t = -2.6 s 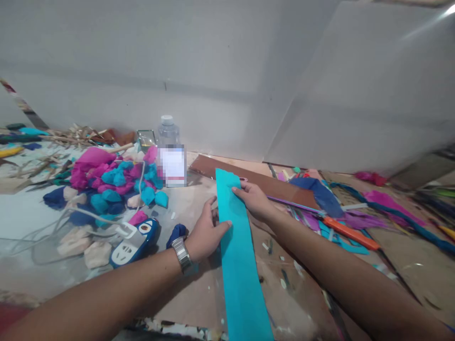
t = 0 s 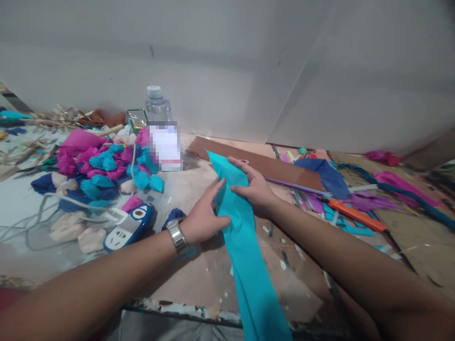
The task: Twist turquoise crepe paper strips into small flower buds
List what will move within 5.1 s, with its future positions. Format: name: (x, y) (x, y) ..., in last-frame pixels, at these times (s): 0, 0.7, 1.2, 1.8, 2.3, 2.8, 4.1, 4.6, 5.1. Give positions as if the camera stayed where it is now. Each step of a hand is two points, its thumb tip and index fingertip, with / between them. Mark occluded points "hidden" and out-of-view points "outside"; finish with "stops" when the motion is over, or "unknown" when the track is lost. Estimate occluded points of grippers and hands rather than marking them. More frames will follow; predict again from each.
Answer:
turquoise crepe paper strip: (245, 246) (239, 243) (238, 248) (239, 257) (231, 253) (225, 240) (282, 188) (289, 179) (292, 210)
left hand: (229, 217)/(227, 178) (230, 208)/(220, 174) (233, 207)/(223, 176) (232, 211)/(231, 179) (225, 214)/(237, 193) (226, 219)/(240, 201) (230, 218)/(235, 219) (232, 200)/(223, 189) (243, 218)/(235, 219)
right hand: (231, 189)/(229, 158) (261, 167)/(247, 158) unknown

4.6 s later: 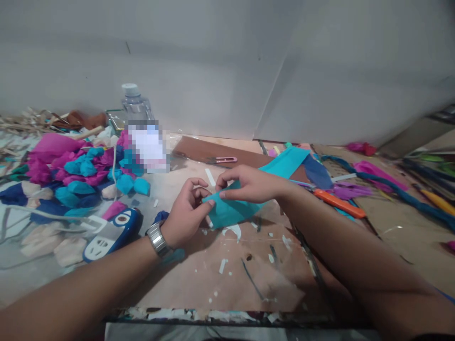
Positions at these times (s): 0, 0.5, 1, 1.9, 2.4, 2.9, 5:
turquoise crepe paper strip: (270, 174) (275, 205) (267, 202) (266, 202) (267, 201) (262, 198) (231, 187)
left hand: (217, 199)/(208, 188) (229, 216)/(222, 218) (229, 209)/(224, 214) (218, 195)/(215, 204) (215, 191)/(214, 199) (212, 196)/(213, 190) (205, 196)/(202, 187)
right hand: (220, 196)/(218, 195) (231, 216)/(226, 209) (229, 200)/(231, 201) (232, 198)/(215, 190) (238, 195)/(221, 185) (234, 189)/(220, 178) (230, 177)/(222, 167)

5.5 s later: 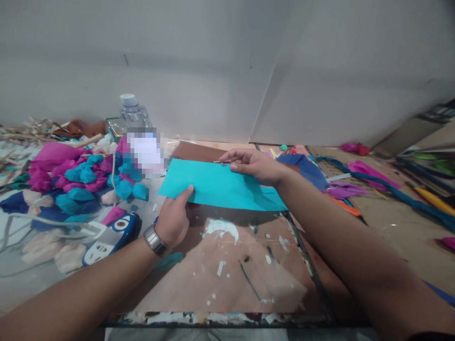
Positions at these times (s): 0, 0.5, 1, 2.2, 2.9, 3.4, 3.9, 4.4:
turquoise crepe paper strip: (226, 188) (224, 189) (227, 189) (221, 220) (219, 225) (219, 227) (212, 230) (211, 231)
left hand: (194, 184)/(195, 184) (187, 178)/(187, 179) (185, 175)/(186, 187) (194, 184)/(190, 190) (186, 178)/(202, 178) (205, 190)/(202, 179) (192, 184)/(201, 179) (189, 181)/(199, 178)
right hand: (228, 168)/(220, 161) (236, 188)/(218, 166) (239, 179)/(228, 167) (212, 189)/(211, 182) (219, 193)/(211, 191) (214, 188)/(208, 185) (223, 187)/(214, 193) (233, 195)/(212, 199)

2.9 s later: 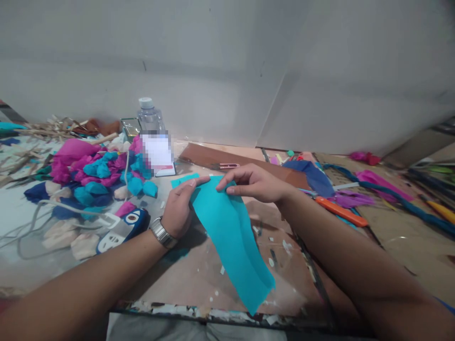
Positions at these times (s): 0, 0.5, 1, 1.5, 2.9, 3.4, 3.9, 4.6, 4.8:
turquoise crepe paper strip: (225, 224) (224, 226) (218, 228) (218, 229) (210, 244) (233, 251) (327, 116) (239, 170) (200, 165)
left hand: (196, 178)/(210, 178) (212, 190)/(210, 180) (201, 184)/(209, 179) (198, 180)/(207, 178) (198, 180)/(208, 180) (200, 180)/(206, 181) (228, 209)/(227, 207) (178, 177)/(166, 190) (122, 153)/(114, 155)
right hand: (227, 193)/(219, 191) (222, 188)/(216, 186) (231, 187)/(221, 193) (240, 195)/(220, 198) (322, 282)/(230, 267) unknown

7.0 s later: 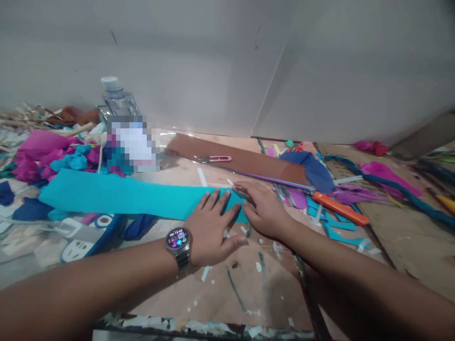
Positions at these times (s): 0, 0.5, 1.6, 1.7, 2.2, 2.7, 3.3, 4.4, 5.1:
left hand: (248, 241)/(241, 204) (247, 234)/(239, 203) (230, 215)/(228, 191) (231, 215)/(227, 191) (231, 216)/(227, 191) (231, 215)/(228, 191) (230, 217)/(235, 199) (230, 217)/(233, 201) (231, 212)/(233, 192)
right hand: (245, 202)/(233, 186) (243, 196)/(241, 194) (236, 200)/(233, 201) (235, 200)/(233, 201) (234, 200)/(233, 200) (235, 200)/(233, 200) (237, 200)/(232, 200) (247, 201)/(239, 205) (248, 203)/(237, 199)

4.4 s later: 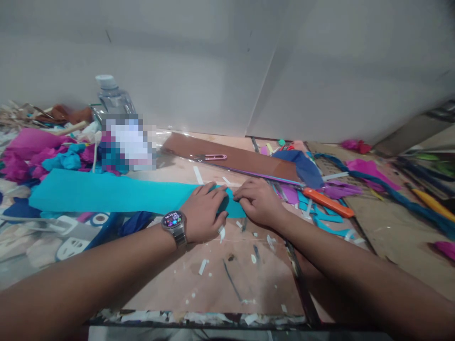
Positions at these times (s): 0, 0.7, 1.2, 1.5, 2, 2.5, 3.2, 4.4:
left hand: (226, 213)/(228, 198) (227, 208)/(229, 189) (225, 212)/(229, 190) (225, 212)/(236, 195) (223, 211)/(230, 196) (218, 208)/(228, 192) stops
right hand: (242, 197)/(234, 202) (243, 199)/(233, 196) (237, 192)/(238, 192) (237, 192)/(239, 191) (236, 194)/(231, 195) (235, 194)/(230, 195) (235, 195)/(230, 196) (247, 191)/(241, 199)

